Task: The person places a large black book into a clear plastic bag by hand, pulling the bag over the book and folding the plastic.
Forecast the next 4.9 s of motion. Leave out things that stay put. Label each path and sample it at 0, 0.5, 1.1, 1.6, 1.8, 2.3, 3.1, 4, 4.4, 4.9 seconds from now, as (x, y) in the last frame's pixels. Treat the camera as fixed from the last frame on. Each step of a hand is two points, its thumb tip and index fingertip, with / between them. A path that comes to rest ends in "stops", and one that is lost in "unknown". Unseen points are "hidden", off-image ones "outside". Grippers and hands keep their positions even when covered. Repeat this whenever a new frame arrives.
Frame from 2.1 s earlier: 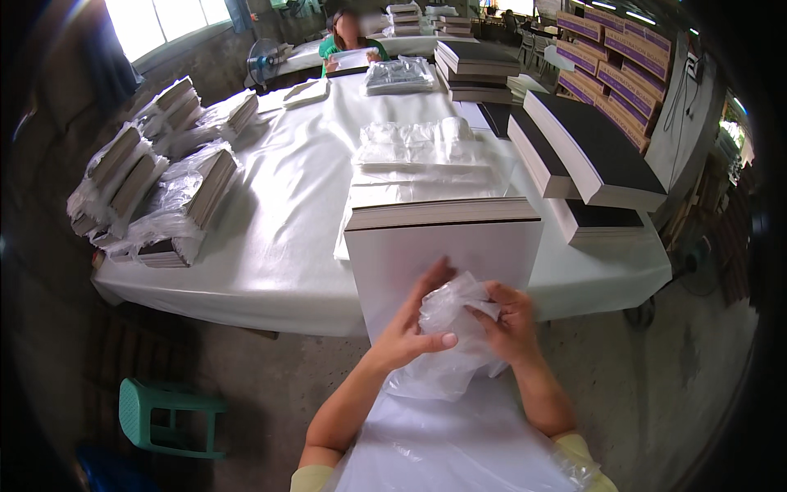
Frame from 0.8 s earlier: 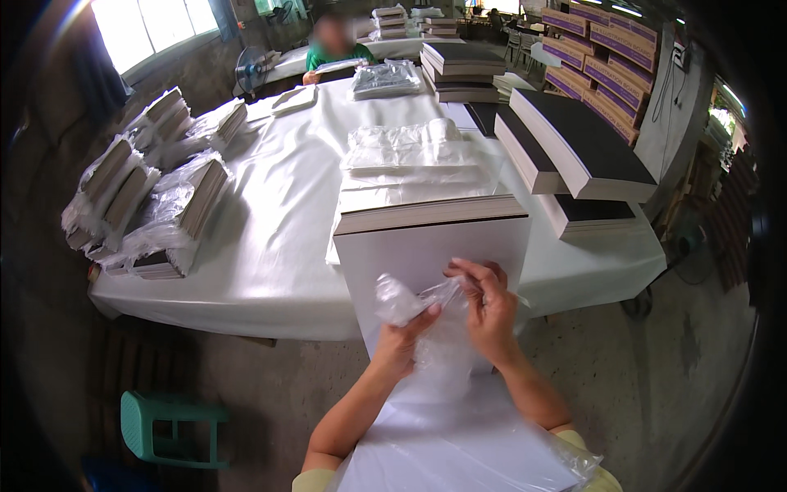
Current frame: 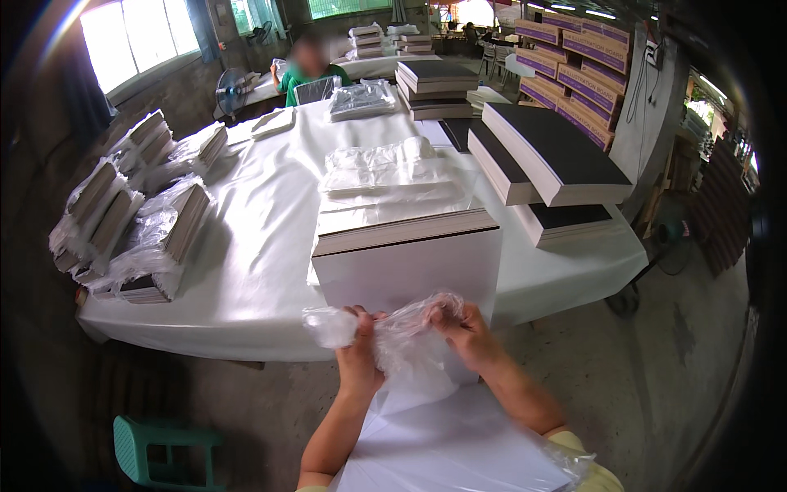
bunch of clear plastic bags: (334, 327) (238, 343) (341, 370) (282, 337) (257, 341) (309, 366) (302, 378) (306, 312) (300, 339) (267, 361)
black and white board: (412, 295) (412, 295) (412, 295) (412, 295) (412, 295) (412, 295) (412, 295) (415, 323) (417, 338) (420, 380)
clear plastic bag: (412, 342) (387, 352) (414, 363) (385, 375) (371, 368) (441, 353) (409, 355) (411, 278) (414, 305) (416, 368)
left hand: (363, 313)/(361, 320) (239, 329)/(260, 331) (438, 386)/(395, 298) (297, 332)/(309, 327) (258, 341)/(286, 318) (322, 371)/(346, 360) (334, 371)/(321, 340) (321, 295)/(311, 259) (310, 312)/(303, 297) (307, 365)/(316, 361)
right hand: (432, 316)/(422, 317) (490, 300)/(481, 311) (424, 347)/(411, 333) (482, 411)/(466, 401) (492, 415)/(460, 402) (590, 305)/(538, 249) (509, 329)/(506, 332) (501, 271)/(491, 231) (504, 277)/(512, 259) (539, 365)/(536, 344)

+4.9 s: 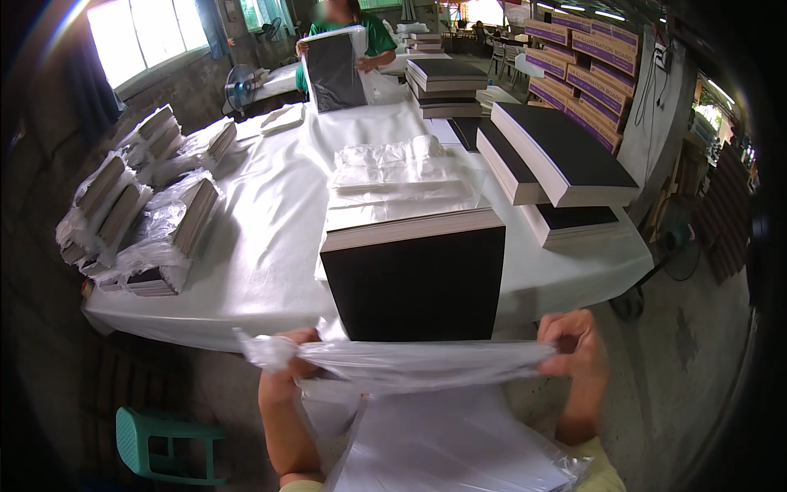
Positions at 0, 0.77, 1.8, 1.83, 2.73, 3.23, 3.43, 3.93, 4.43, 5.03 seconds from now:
bunch of clear plastic bags: (273, 354) (343, 384) (319, 357) (333, 353) (411, 349) (396, 355) (357, 345) (263, 363) (385, 329) (340, 318)
black and white board: (424, 375) (441, 470) (440, 459) stops
clear plastic bag: (421, 364) (441, 476) (439, 465) stops
clear plastic bag: hidden hidden hidden hidden hidden (433, 331) (427, 349) (448, 358) (443, 373) (413, 364)
left hand: (313, 359)/(322, 355) (362, 393)/(362, 387) (275, 334)/(306, 299) (285, 332)/(318, 293) (425, 350)/(425, 329) (407, 333)/(405, 324) (387, 334)/(378, 337) (269, 341)/(253, 335) (423, 328)/(420, 314) (362, 316)/(373, 322)
right hand: (541, 364)/(539, 343) (493, 386)/(489, 382) (463, 359)/(462, 312) (442, 371)/(440, 320) (429, 326)/(421, 308) (423, 319)/(430, 292) (452, 297)/(448, 291) (515, 285)/(521, 278) (442, 314)/(451, 308) (466, 401)/(437, 377)

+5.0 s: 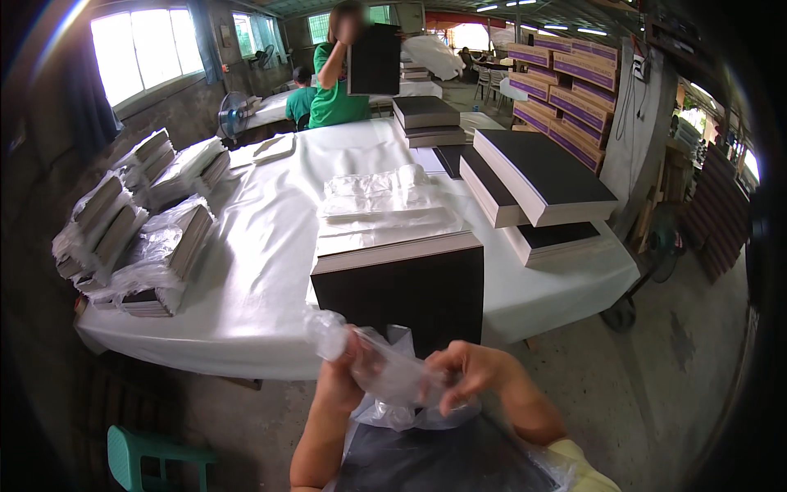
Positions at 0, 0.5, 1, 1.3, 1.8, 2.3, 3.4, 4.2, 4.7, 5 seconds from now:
bunch of clear plastic bags: (330, 337) (359, 393) (268, 405) (299, 389) (267, 373) (327, 401) (281, 390) (332, 415) (344, 420) (342, 409)
black and white board: (401, 305) (401, 305) (401, 305) (401, 305) (401, 305) (401, 305) (407, 372) (433, 461) (435, 471) (432, 463)
clear plastic bag: (400, 379) (481, 393) (355, 399) (414, 372) (393, 397) (408, 367) (408, 362) (434, 468) (435, 477) (432, 470)
left hand: (350, 335)/(361, 341) (339, 410)/(377, 377) (275, 394)/(284, 370) (322, 425)/(319, 398) (274, 387)/(288, 362) (337, 400)/(325, 370) (306, 376)/(309, 365) (349, 417)/(347, 414) (358, 427)/(357, 424) (355, 412)/(353, 415)
right hand: (451, 411)/(423, 391) (516, 433)/(450, 400) (460, 397)/(440, 379) (532, 303)/(514, 312) (501, 427)/(452, 376) (494, 351)/(482, 308) (512, 314)/(518, 305) (488, 396)/(487, 392) (479, 413)/(477, 410) (480, 403)/(480, 397)

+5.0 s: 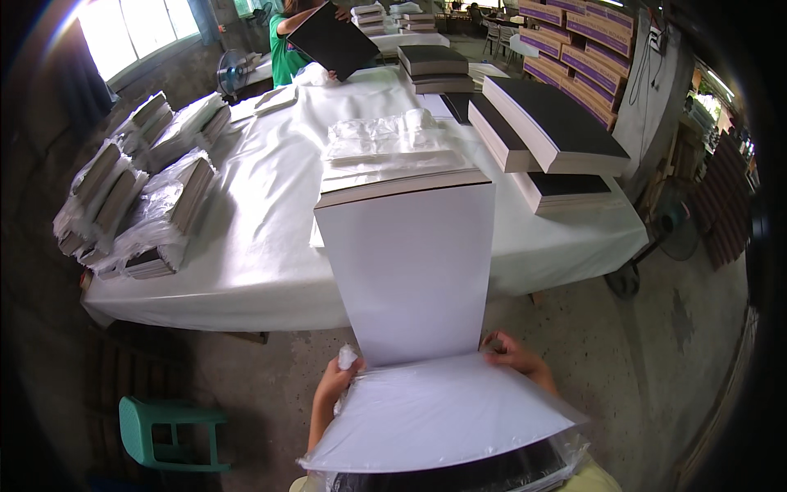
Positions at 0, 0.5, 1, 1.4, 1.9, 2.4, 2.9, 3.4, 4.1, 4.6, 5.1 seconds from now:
bunch of clear plastic bags: (347, 358) (345, 355) (351, 346) (352, 345) (319, 314) (389, 310) (402, 309) (385, 298) (288, 300) (313, 305) (336, 297)
clear plastic bag: (437, 423) (443, 425) (443, 430) (442, 432) (452, 429) stops
clear plastic bag: hidden hidden hidden hidden hidden hidden hidden (413, 305) (409, 307) (411, 329) (413, 331)
left hand: (360, 361)/(358, 365) (357, 350)/(357, 354) (361, 347)/(352, 341) (359, 350)/(351, 340) (311, 280)/(334, 259) (388, 283)/(398, 280) (408, 284)/(414, 277) (394, 286)/(392, 275) (318, 289)/(301, 276) (360, 317)/(319, 255) (374, 288)/(382, 289)
right hand: (486, 354)/(487, 348) (483, 342)/(481, 339) (469, 345)/(472, 327) (473, 346)/(477, 331) (450, 326)/(445, 289) (410, 288)/(422, 272) (413, 270)/(414, 237) (417, 265)/(416, 268) (482, 242)/(482, 238) (452, 278)/(448, 269) (421, 318)/(429, 302)

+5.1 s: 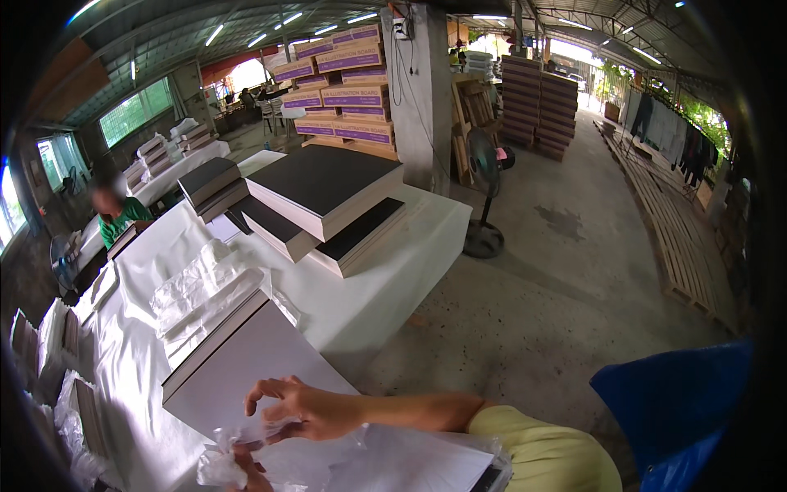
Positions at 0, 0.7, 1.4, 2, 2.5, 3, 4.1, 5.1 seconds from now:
bunch of clear plastic bags: (221, 465) (208, 490) outside (193, 432) (161, 488) (241, 482) hidden (210, 472)
black and white board: (258, 375) (258, 375) (258, 375) (262, 410) (293, 427) (373, 465) (403, 483) outside
clear plastic bag: (289, 458) (341, 417) (287, 441) (253, 408) (264, 422) (343, 452) (416, 481) outside
left hand: (239, 443)/(250, 437) (229, 450)/(228, 441) outside/(212, 481) (187, 437)/(160, 406) (179, 469)/(180, 460) (250, 474)/(249, 472) (289, 487)/(285, 487) (183, 455)/(189, 443)
right hand: (278, 451)/(276, 435) (402, 479)/(302, 471) (401, 426)/(323, 401) (309, 323)/(273, 299) (319, 336)/(292, 327) (369, 400)/(343, 381) (376, 424)/(371, 390) (289, 453)/(241, 417)

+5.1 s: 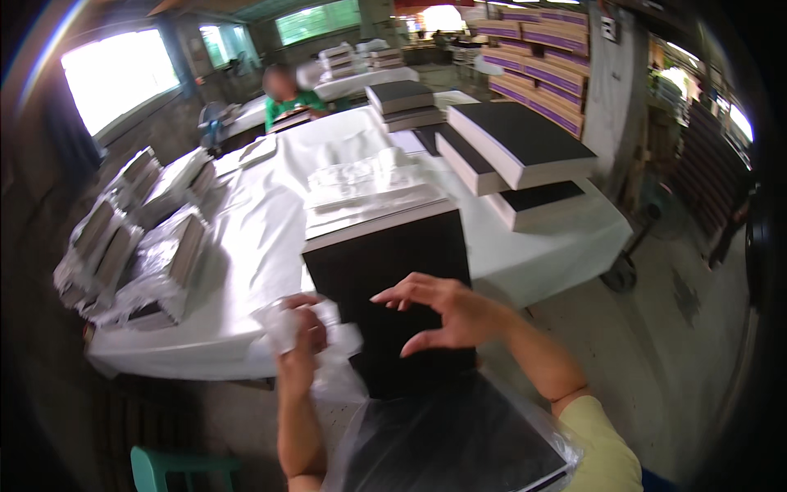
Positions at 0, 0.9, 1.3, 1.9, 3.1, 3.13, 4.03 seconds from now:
bunch of clear plastic bags: (307, 338) (377, 341) (313, 342) (339, 325) (380, 359) (380, 364) (346, 387)
clear plastic bag: hidden (400, 318) (403, 337) (402, 333) (423, 328) (427, 331) (487, 320)
left hand: (293, 312)/(304, 304) (390, 315)/(393, 308) (278, 312)/(284, 327) (318, 295)/(346, 300) (416, 328)/(408, 308) (423, 336)/(416, 313) (373, 365)/(390, 361)
right hand: (406, 352)/(384, 298) (391, 294)/(393, 286) (441, 257)/(440, 253) (438, 258)/(443, 259) (427, 282)/(428, 297) (429, 281)/(430, 300) (453, 391)/(434, 373)

